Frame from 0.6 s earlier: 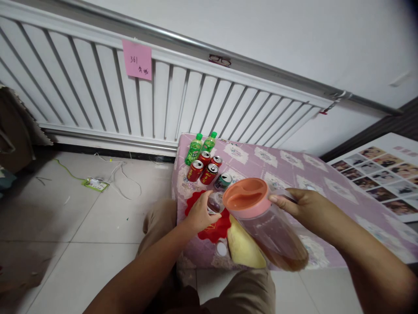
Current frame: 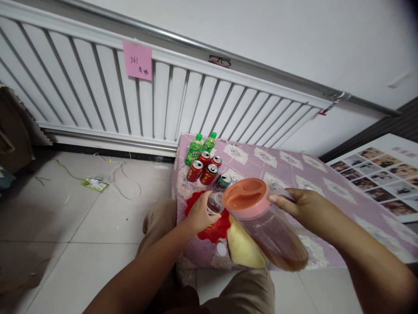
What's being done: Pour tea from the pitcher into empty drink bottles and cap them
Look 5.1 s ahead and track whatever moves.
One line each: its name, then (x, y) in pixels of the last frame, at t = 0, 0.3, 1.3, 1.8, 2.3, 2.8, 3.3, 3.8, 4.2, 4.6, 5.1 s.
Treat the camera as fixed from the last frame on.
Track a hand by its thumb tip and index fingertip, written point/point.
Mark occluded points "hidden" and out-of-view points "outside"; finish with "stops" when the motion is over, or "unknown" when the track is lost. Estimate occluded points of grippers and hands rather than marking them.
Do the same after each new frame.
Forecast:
clear pitcher with orange lid: (265, 224) (265, 224) (265, 224) (265, 224) (278, 221) (290, 218) (277, 191) (259, 194) stops

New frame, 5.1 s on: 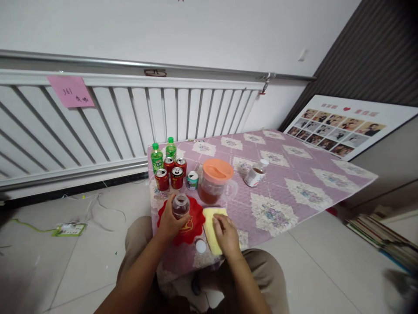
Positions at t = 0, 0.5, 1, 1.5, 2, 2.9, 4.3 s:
white bottle cap: (201, 246) (200, 245) (200, 246) (209, 233) (189, 196) (183, 194) (181, 197)
right hand: (216, 220)/(214, 217) (201, 247)/(201, 238) (201, 249)/(197, 237) (204, 236)/(205, 228) (186, 200)/(180, 190) (179, 200)/(183, 195) (183, 198)/(165, 199)

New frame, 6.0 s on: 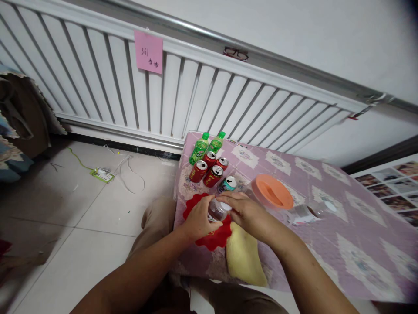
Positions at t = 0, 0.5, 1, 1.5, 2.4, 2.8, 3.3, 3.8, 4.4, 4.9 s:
yellow cloth: (244, 256) (244, 256) (244, 256) (244, 256) (244, 256) (244, 256) (244, 256) (244, 256) (246, 246) (278, 239)
right hand: (231, 209)/(214, 200) (227, 210)/(214, 201) (221, 207)/(228, 206) (223, 212)/(215, 198) (225, 210)/(218, 198) (218, 210)/(224, 197) (220, 208)/(224, 201) (243, 224)/(244, 213) (245, 253)/(246, 236) (266, 235)/(269, 210)

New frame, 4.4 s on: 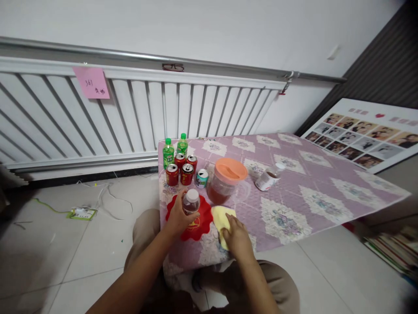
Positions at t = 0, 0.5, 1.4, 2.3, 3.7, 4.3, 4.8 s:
yellow cloth: (223, 222) (216, 201) (203, 196) (203, 212) hidden (204, 200) (196, 200)
right hand: (226, 229)/(225, 215) (220, 204)/(221, 184) (203, 195)/(201, 188) (203, 211)/(206, 201) unknown

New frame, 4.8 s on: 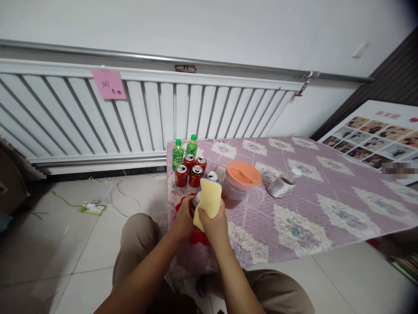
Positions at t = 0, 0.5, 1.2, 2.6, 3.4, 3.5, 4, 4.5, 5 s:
clear plastic tea bottle: (195, 206) (198, 206) (200, 208) (194, 194) (197, 198) (197, 199) (202, 212) (196, 201) (203, 208)
white bottle cap: (199, 196) (203, 198) (203, 198) (191, 181) (184, 177) (186, 178) (198, 183) (201, 185) (207, 189)
yellow cloth: (208, 204) (217, 205) (227, 199) (209, 211) (218, 217) (218, 218) (219, 227) (215, 199) (224, 197)
left hand: (203, 214)/(196, 197) (205, 216)/(195, 194) (204, 216)/(196, 196) (203, 202)/(193, 184) (201, 197)/(189, 179) (203, 199)/(191, 179) (204, 219)/(207, 194) (212, 212)/(199, 188) (211, 216)/(201, 189)
right hand: (201, 208)/(213, 195) (209, 206)/(218, 197) (218, 199)/(225, 190) (205, 212)/(211, 200) (222, 214)/(211, 208) (222, 213)/(211, 208) (221, 212)/(205, 213) (211, 200)/(216, 186) (220, 193)/(220, 187)

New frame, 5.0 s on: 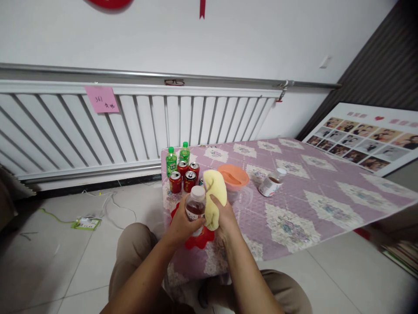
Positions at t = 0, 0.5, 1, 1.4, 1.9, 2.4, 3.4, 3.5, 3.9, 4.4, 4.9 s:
clear plastic tea bottle: (195, 211) (190, 201) (191, 210) (189, 204) (190, 201) (194, 204) (194, 207) (194, 207) (193, 205) (195, 204) (191, 209)
white bottle cap: (198, 192) (185, 180) (189, 186) (193, 188) (188, 182) (191, 179) (200, 192) (201, 193) (193, 186) (194, 179) (188, 185)
yellow cloth: (214, 199) (209, 216) (209, 215) (204, 202) (208, 209) (209, 218) (208, 206) (210, 205) (210, 211) (209, 222) (212, 215)
left hand: (203, 217)/(193, 193) (199, 205)/(184, 184) (198, 217)/(194, 198) (202, 215)/(190, 194) (200, 210)/(188, 192) (195, 210)/(190, 191) unknown
right hand: (210, 194)/(211, 189) (209, 209)/(202, 205) (207, 209)/(202, 206) (197, 202)/(206, 190) (204, 205)/(206, 201) (207, 209)/(200, 206) (200, 207)/(209, 196) (204, 203)/(210, 196) (207, 205)/(206, 201) (211, 210)/(200, 210) (210, 210)/(208, 206)

